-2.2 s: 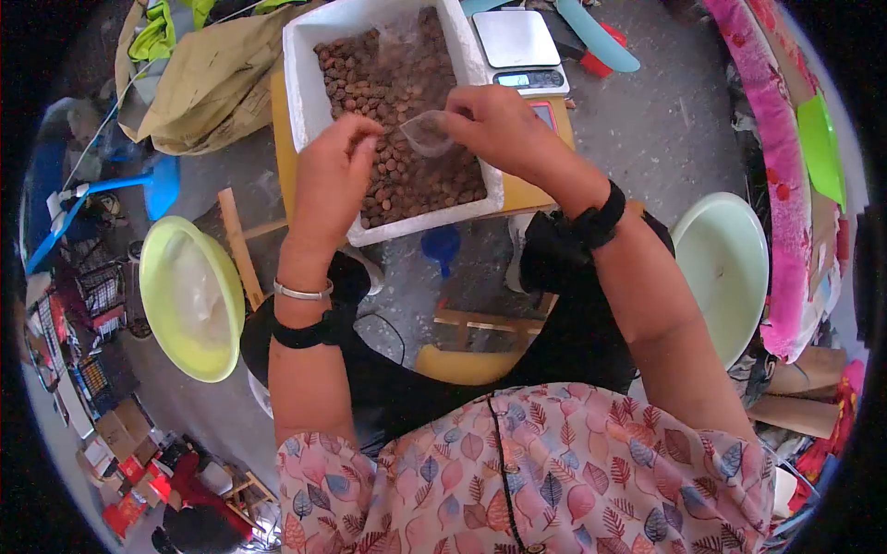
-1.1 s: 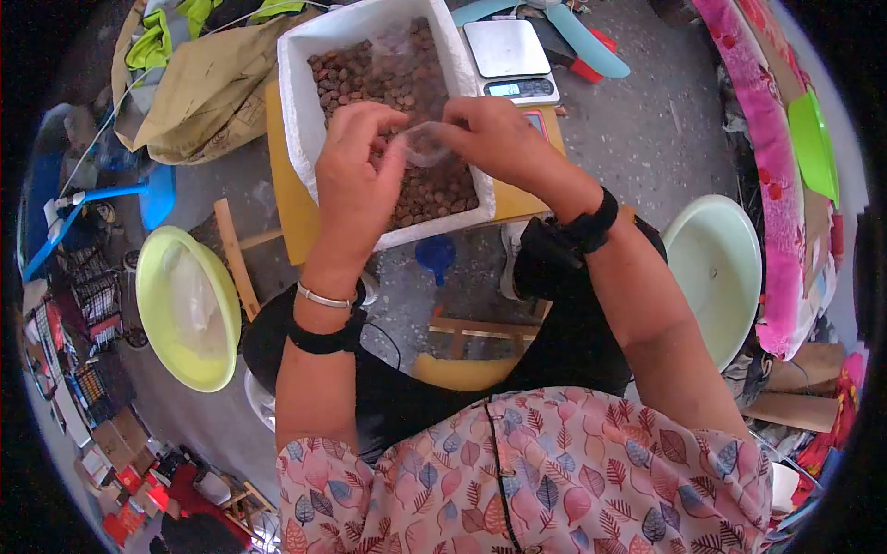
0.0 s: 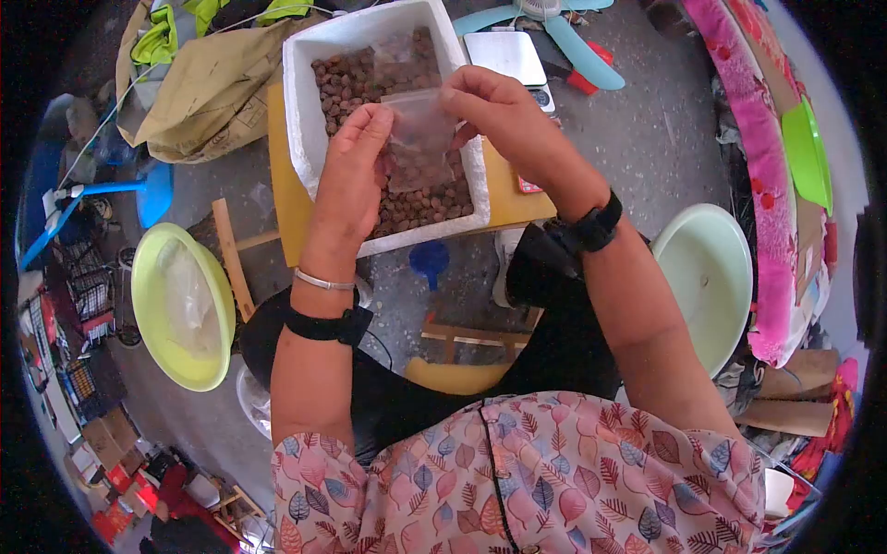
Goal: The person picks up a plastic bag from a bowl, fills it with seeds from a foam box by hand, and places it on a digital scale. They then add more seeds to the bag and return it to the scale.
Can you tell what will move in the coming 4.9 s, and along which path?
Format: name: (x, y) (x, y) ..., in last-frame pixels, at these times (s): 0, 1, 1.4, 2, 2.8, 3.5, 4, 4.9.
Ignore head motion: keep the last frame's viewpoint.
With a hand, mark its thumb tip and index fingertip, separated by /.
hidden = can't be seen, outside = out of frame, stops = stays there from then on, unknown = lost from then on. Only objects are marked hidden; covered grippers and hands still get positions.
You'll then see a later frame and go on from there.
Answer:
small clear zip bag of seeds: (419, 141) (497, 59) (500, 62) (500, 62) (500, 62) (520, 25) (405, 120) (385, 128)
left hand: (380, 111)/(395, 113) (341, 98)/(380, 97) (352, 97)/(388, 96) (351, 98)/(388, 98) (355, 98)/(392, 99) (359, 97)/(385, 94) (392, 120)/(405, 112) (376, 140)/(378, 125)
right hand: (442, 101)/(437, 107) (536, 40)/(529, 46) (564, 46)/(563, 57) (568, 48)/(566, 57) (551, 51)/(553, 60) (541, 17)/(542, 21) (423, 67)/(423, 77) (397, 127)/(399, 128)

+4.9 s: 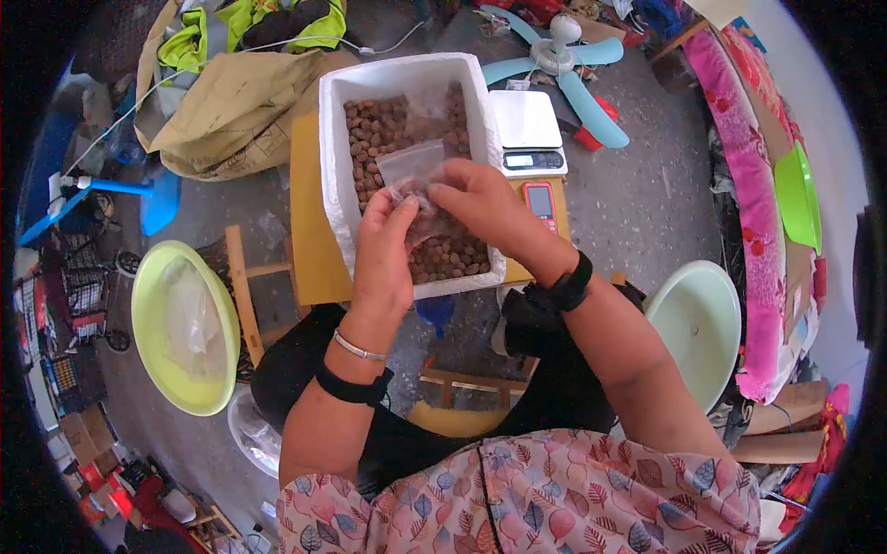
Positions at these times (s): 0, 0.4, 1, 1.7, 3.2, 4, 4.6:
small clear zip bag of seeds: (417, 184) (422, 190) (531, 116) (523, 122) (543, 68) (368, 135) (376, 135)
left hand: (413, 198)/(414, 182) (417, 197)/(421, 180) (418, 184)/(428, 175) (428, 187)/(438, 180) (432, 193)/(444, 186) (286, 216)/(305, 201) (166, 370)/(166, 363)
right hand: (434, 189)/(433, 188) (432, 175)/(435, 176) (556, 104)/(550, 104) (565, 111)/(564, 115) (564, 66)/(562, 63) (449, 111)/(446, 95) (569, 269)/(567, 252)

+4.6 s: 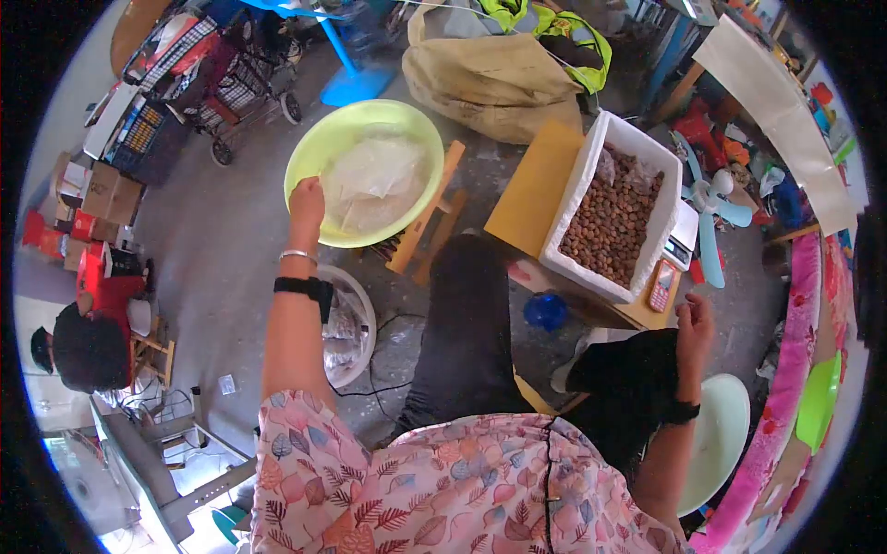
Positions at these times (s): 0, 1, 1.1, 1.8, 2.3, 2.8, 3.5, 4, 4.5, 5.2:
small clear zip bag: hidden hidden hidden hidden hidden hidden (332, 177) (592, 280) (614, 332) (631, 349)
left hand: (318, 182)/(318, 180) (313, 203)/(316, 189) (327, 214)/(333, 207) (312, 192)/(311, 191) (308, 191)/(304, 191) (332, 175)/(330, 168) (295, 167)/(308, 157) (546, 264)/(552, 260) (550, 301)/(553, 286) (629, 341)/(625, 338)
right hand: (684, 306)/(685, 297) (670, 299)/(672, 293) (669, 302)/(672, 296) (665, 298)/(671, 293) (666, 299)/(669, 292) (658, 308)/(659, 309) (662, 299)/(666, 291) (610, 319)/(600, 299) (629, 343)/(628, 347) (640, 358)/(644, 361)

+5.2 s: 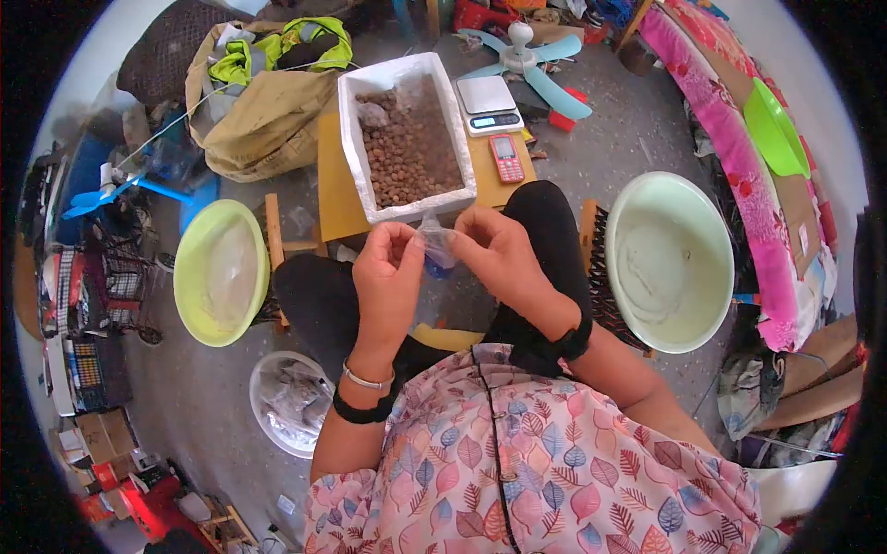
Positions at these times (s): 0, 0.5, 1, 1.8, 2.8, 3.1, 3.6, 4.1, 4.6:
small clear zip bag: (434, 242) (422, 219) (391, 160) (347, 122) (382, 137) (392, 136) (363, 133) (374, 136) (353, 128)
left hand: (421, 238)/(418, 239) (418, 223)/(420, 224) (375, 159)/(379, 155) (329, 122)/(329, 120) (367, 132)/(372, 127) (375, 127)/(379, 126) (348, 127)/(352, 126) (360, 129)/(364, 128) (336, 120)/(338, 121)
right hand: (450, 242)/(464, 240) (422, 236)/(431, 229) (410, 157)/(416, 155) (391, 141)/(386, 135) (401, 111)/(403, 105) (400, 112)/(398, 98) (414, 149)/(408, 144) (407, 116)/(407, 111) (410, 141)/(411, 134)

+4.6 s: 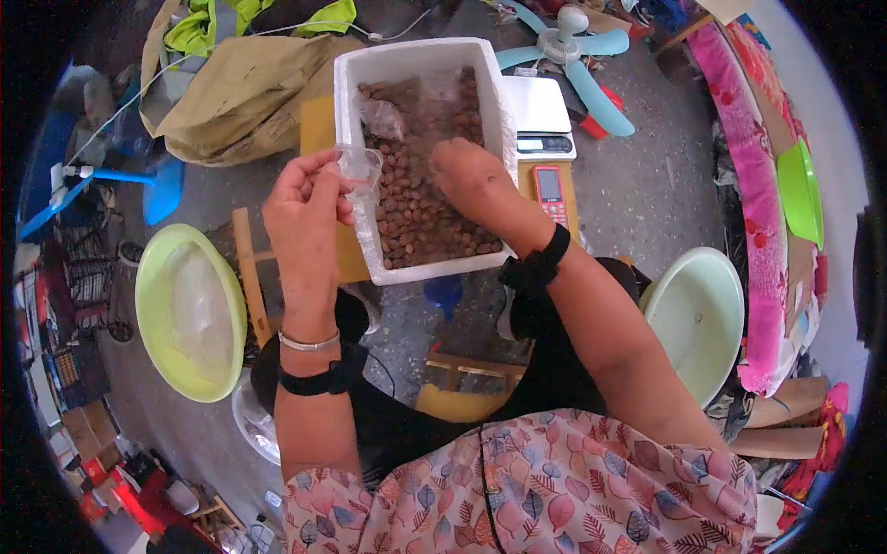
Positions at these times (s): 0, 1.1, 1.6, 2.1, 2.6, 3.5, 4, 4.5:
small clear zip bag: (362, 175) (394, 181) (356, 165) (370, 181) (395, 176) (392, 186) (384, 179) (390, 183)
left hand: (332, 163)/(336, 156) (372, 168)/(375, 159) (328, 159)/(334, 148) (342, 167)/(349, 158) (369, 161)/(374, 156) (373, 168)/(378, 163) (360, 163)/(365, 156) (366, 167)/(371, 162)
right hand: (439, 176)/(441, 165) (421, 165)/(420, 143) (419, 181)/(419, 172) (409, 184)/(402, 173) (429, 155)/(432, 139) (403, 181)/(407, 161) (433, 194)/(432, 186) (431, 199)/(428, 191)

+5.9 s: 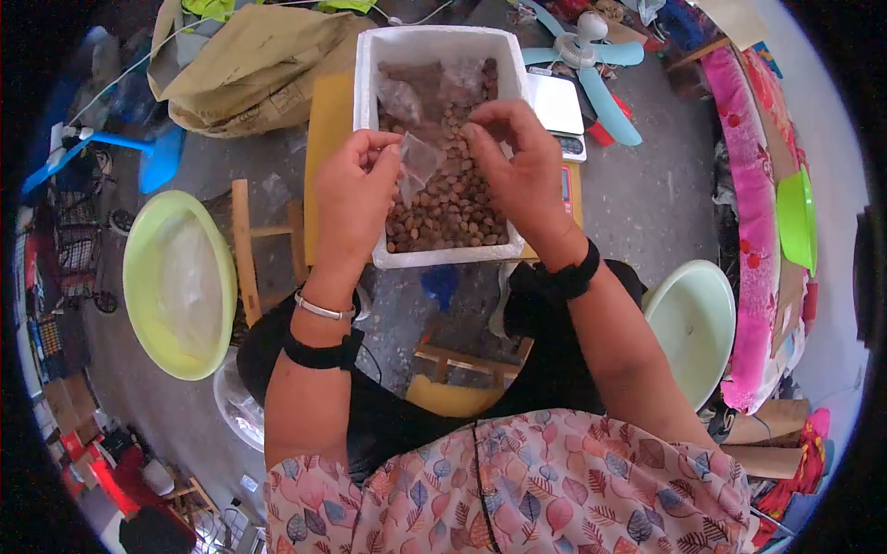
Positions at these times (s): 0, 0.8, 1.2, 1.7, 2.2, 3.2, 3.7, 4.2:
right hand: (461, 135)/(472, 126) (431, 194)/(429, 183) (440, 153)/(457, 133) (437, 200)/(435, 191) (467, 139)/(473, 121) (461, 192)/(456, 180) (458, 151)/(464, 132) (459, 189)/(452, 180)

